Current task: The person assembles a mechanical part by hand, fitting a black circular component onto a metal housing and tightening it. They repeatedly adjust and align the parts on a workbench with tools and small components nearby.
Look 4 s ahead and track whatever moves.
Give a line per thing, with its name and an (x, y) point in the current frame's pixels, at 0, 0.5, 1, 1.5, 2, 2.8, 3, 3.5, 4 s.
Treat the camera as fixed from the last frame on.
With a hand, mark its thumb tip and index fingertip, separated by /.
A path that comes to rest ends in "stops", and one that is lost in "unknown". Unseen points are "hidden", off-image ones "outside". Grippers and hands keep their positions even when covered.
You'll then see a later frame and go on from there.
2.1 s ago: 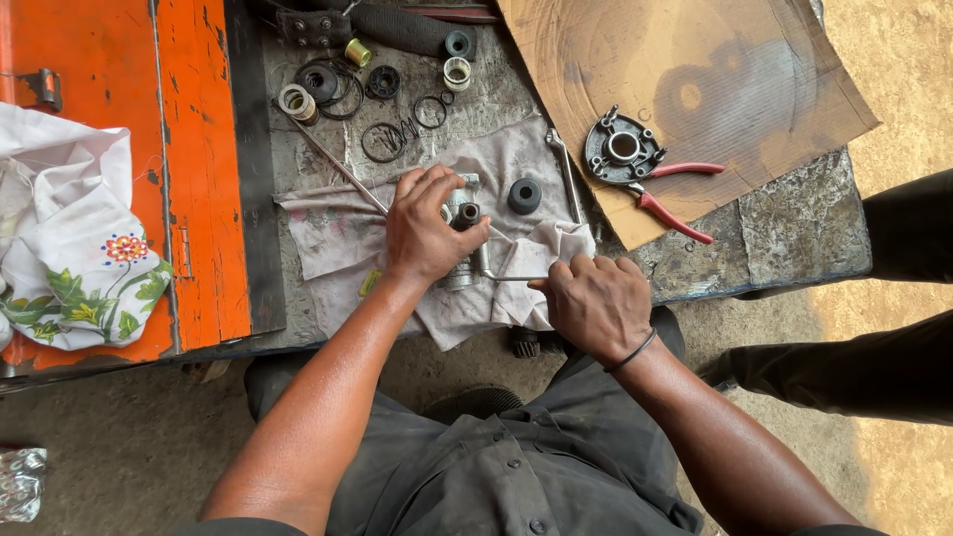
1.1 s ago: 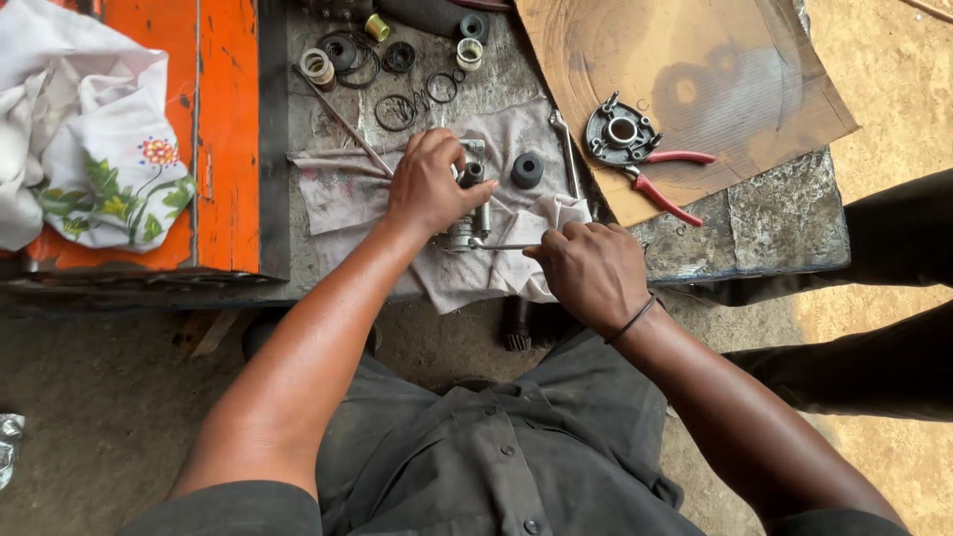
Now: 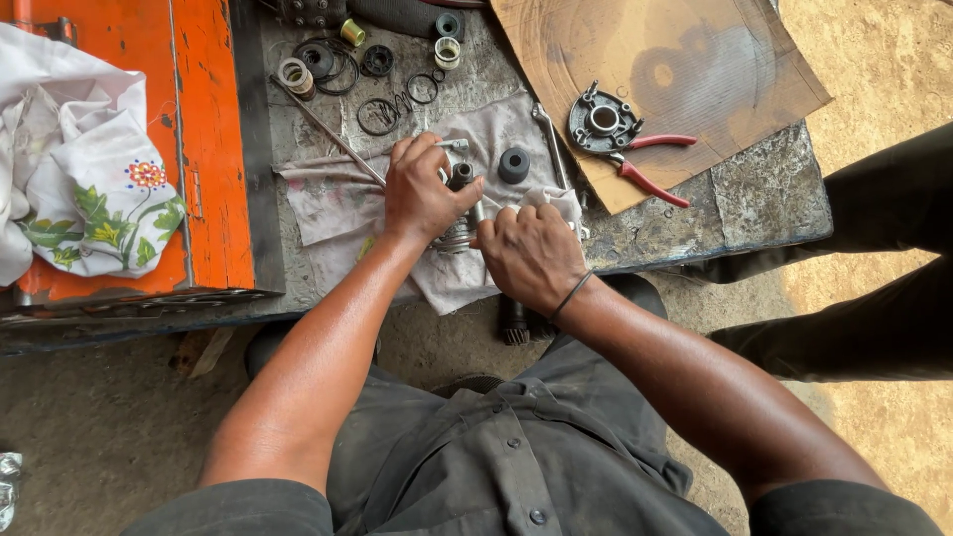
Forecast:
silver metal valve housing: (456, 198) (460, 196) (456, 190) (454, 191) (457, 192) (459, 192) (459, 189) (463, 175) (471, 169)
silver ring wrench: (521, 241) (508, 236) (505, 237) (516, 233) (518, 231) (522, 229) (528, 242) (497, 253) (520, 235)
left hand: (480, 181)/(447, 174) (482, 185)/(452, 180) (479, 174)/(446, 168) (478, 172)/(445, 170) (474, 175)/(447, 173) (479, 176)/(447, 173) (483, 170)/(449, 164) (478, 116)/(445, 138) (458, 115)/(439, 148)
right hand: (473, 241)/(506, 240) (483, 245)/(512, 247) (505, 241)/(531, 240) (520, 235)/(545, 238) (525, 228)/(542, 240) (525, 232)/(544, 235) (534, 247)/(547, 249) (503, 256)/(526, 265) (524, 237)/(543, 254)

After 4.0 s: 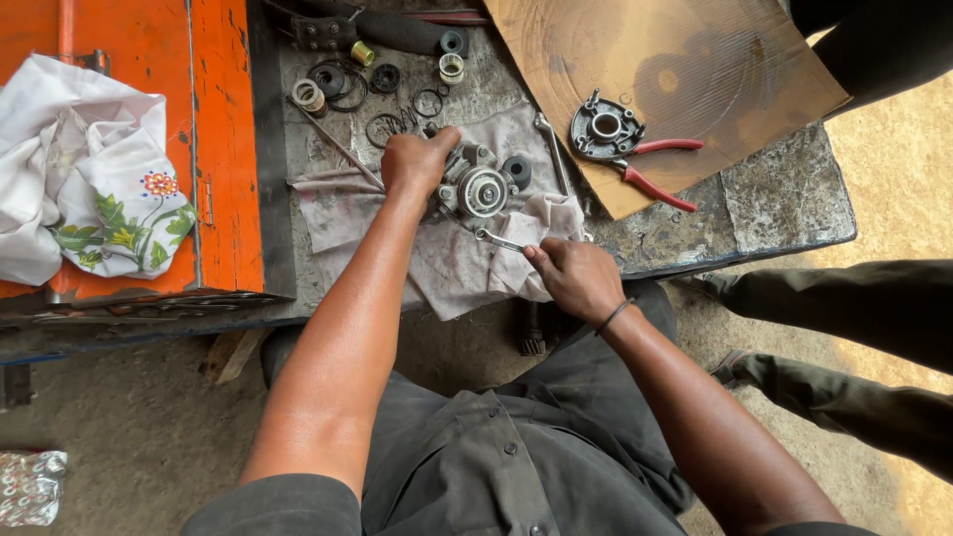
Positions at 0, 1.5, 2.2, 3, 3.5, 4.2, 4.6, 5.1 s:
silver metal valve housing: (472, 183) (453, 182) (456, 227) (467, 232) (465, 225) (464, 236) (464, 224) (462, 226)
silver ring wrench: (523, 249) (530, 235) (536, 227) (518, 240) (537, 229) (553, 221) (664, 139) (663, 116)
left hand: (458, 129)/(439, 163) (443, 114)/(429, 144) (460, 157)/(446, 163) (455, 193)/(431, 157) (481, 206)/(454, 170) (453, 242)/(418, 222) (498, 251)/(424, 213) (498, 253)/(421, 213)
right hand: (526, 250)/(547, 268) (518, 240)/(552, 246) (519, 239)/(514, 252) (504, 257)/(495, 257) (530, 250)/(521, 243) (552, 239)/(549, 230) (664, 169)/(667, 155) (668, 118)/(671, 114)

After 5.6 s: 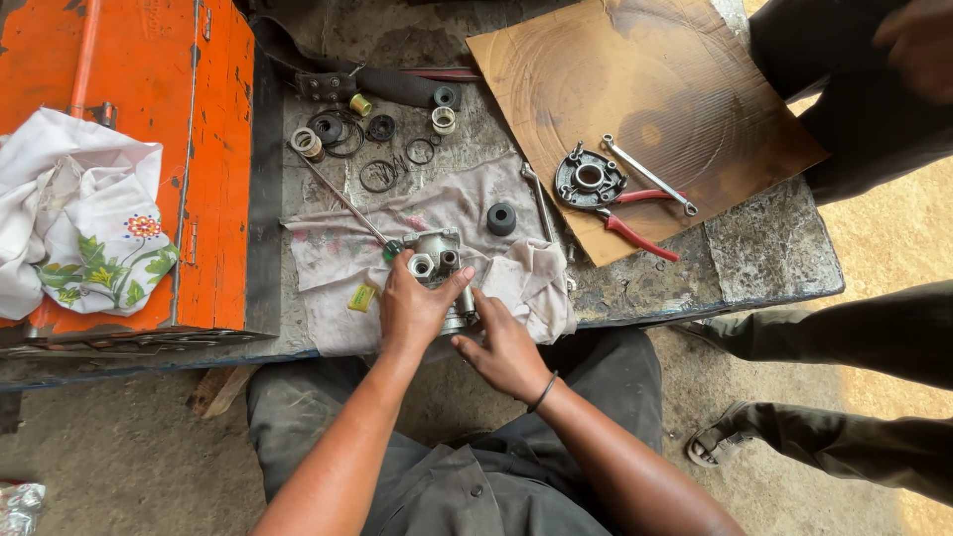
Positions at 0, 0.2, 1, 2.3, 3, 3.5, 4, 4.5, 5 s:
silver metal valve housing: (442, 277) (444, 278) (458, 278) (462, 280) (461, 278) (433, 289) stops
round metal cover plate: (588, 179) (588, 179) (588, 179) (566, 204) (551, 249) (555, 258) (551, 262) (540, 271) (539, 273)
black rubber boot: (500, 219) (500, 219) (500, 219) (500, 219) (500, 219) (504, 236) (508, 254) (524, 266) (525, 272)
left hand: (471, 273)/(406, 252) (472, 267)/(416, 255) (467, 308)/(447, 255) (450, 302)/(427, 267) (472, 298)/(446, 259) (498, 219)/(499, 198) (513, 263)/(509, 236) (522, 260)/(514, 245) (521, 279)/(519, 254)
right hand: (456, 342)/(474, 289) (451, 349)/(477, 290) (543, 261)/(541, 248) (597, 197)/(557, 181) (597, 241)/(552, 231) (600, 251)/(551, 240) (594, 260)/(552, 243) (567, 278)/(548, 252) (564, 293)/(547, 257)

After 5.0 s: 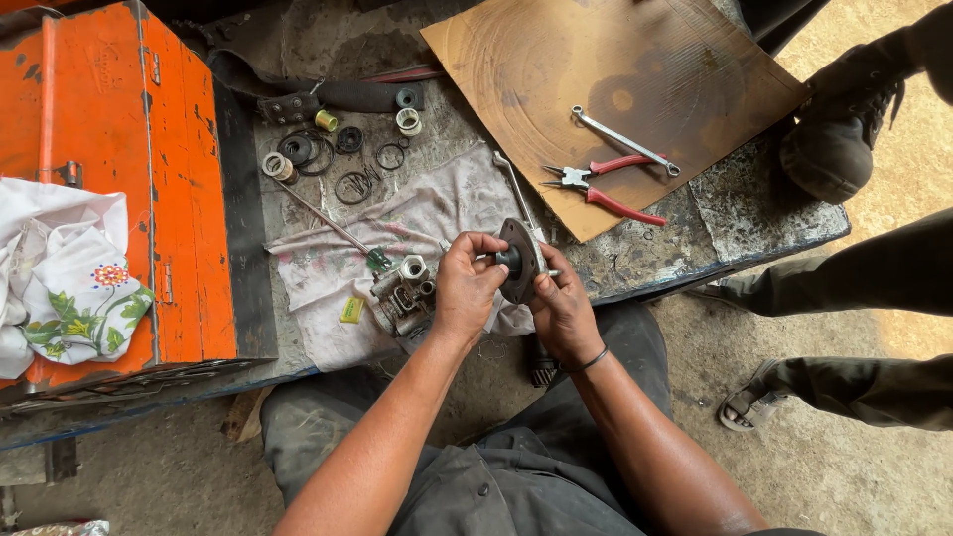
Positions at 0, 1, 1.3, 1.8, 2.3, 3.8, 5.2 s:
round metal cover plate: (518, 261) (512, 275) (522, 269) (506, 282) (509, 278) (508, 271) (497, 284)
black rubber boot: (508, 261) (476, 255) (465, 254) (502, 273) (516, 280) (521, 277) (515, 289)
left hand: (505, 268)/(499, 243) (492, 265)/(495, 231) (448, 249)/(455, 230) (503, 281)/(500, 258) (500, 289)/(502, 251) (501, 280)/(503, 258) (501, 279)/(495, 266)
right hand: (545, 277)/(529, 243) (479, 334)/(545, 241) (487, 318)/(546, 241) (484, 327)/(525, 243) (494, 320)/(532, 246) (532, 290)/(535, 254) (515, 321)/(526, 282)

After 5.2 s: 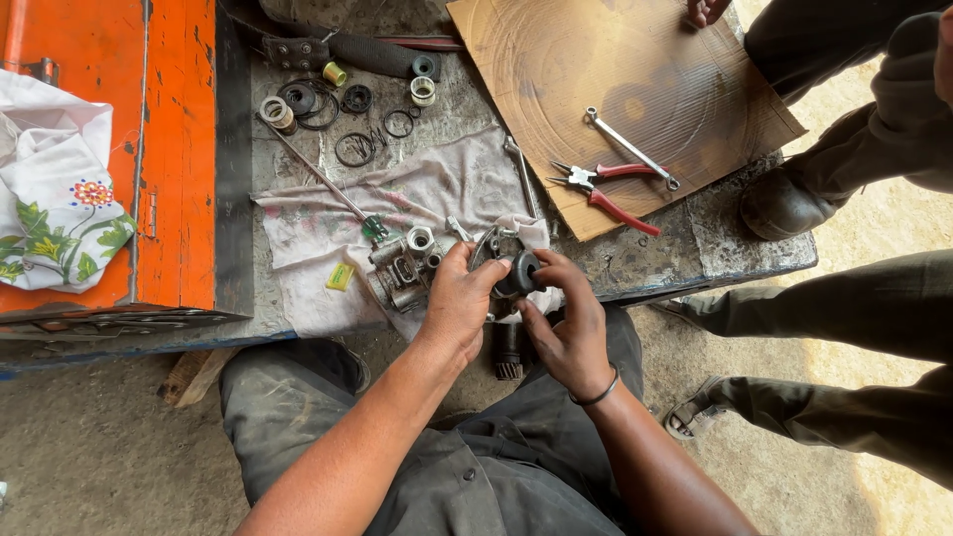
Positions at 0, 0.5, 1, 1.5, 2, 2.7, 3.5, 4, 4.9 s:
round metal cover plate: (499, 268) (499, 270) (499, 266) (497, 270) (504, 253) (489, 275) (484, 284) (498, 284) (510, 292)
black rubber boot: (520, 274) (519, 280) (518, 277) (513, 285) (523, 267) (504, 295) (501, 298) (513, 296) (522, 306)
left hand: (505, 262)/(498, 249) (508, 267)/(502, 258) (505, 264)/(499, 252) (495, 271)/(486, 249) (510, 278)/(502, 249) (482, 295)/(484, 261) (479, 308)/(478, 268) (493, 311)/(492, 266) (497, 323)/(503, 284)
right hand: (516, 306)/(535, 268) (510, 308)/(525, 293) (507, 300)/(529, 292) (503, 302)/(521, 290) (521, 290)/(530, 275) (520, 313)/(526, 286) (511, 305)/(512, 280) (526, 298)/(522, 269) (530, 300)/(522, 286)

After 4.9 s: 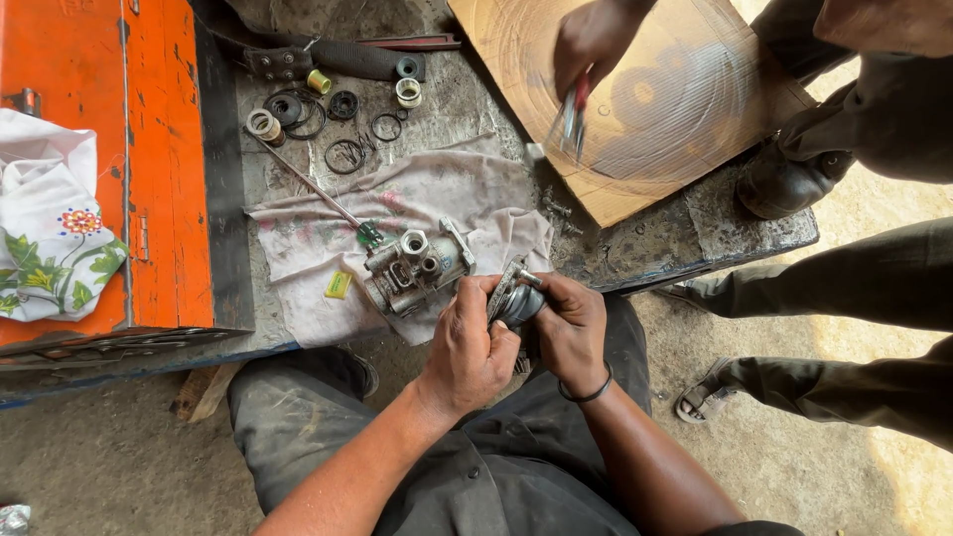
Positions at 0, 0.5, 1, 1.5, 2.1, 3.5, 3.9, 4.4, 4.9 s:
round metal cover plate: (508, 292) (503, 290) (494, 291) (486, 289) (481, 294) (480, 292) (473, 288) (461, 269) (450, 255)
black rubber boot: (521, 304) (520, 302) (510, 304) (499, 298) (493, 310) (490, 280) (488, 291) (479, 279) (470, 264)
left hand: (496, 324)/(499, 284) (498, 315)/(498, 284) (496, 309)/(498, 285) (486, 298)/(487, 272) (482, 298)/(482, 277) (466, 276)/(477, 259) (470, 280)/(471, 268) (456, 265)/(457, 253) (445, 248)/(444, 245)
right hand: (528, 298)/(520, 284) (531, 299)/(522, 296) (527, 311)/(537, 323) (508, 325)/(539, 303) (505, 322)/(528, 307) (504, 307)/(494, 262) (500, 329)/(494, 303) (482, 312)/(492, 294) (475, 294)/(486, 278)

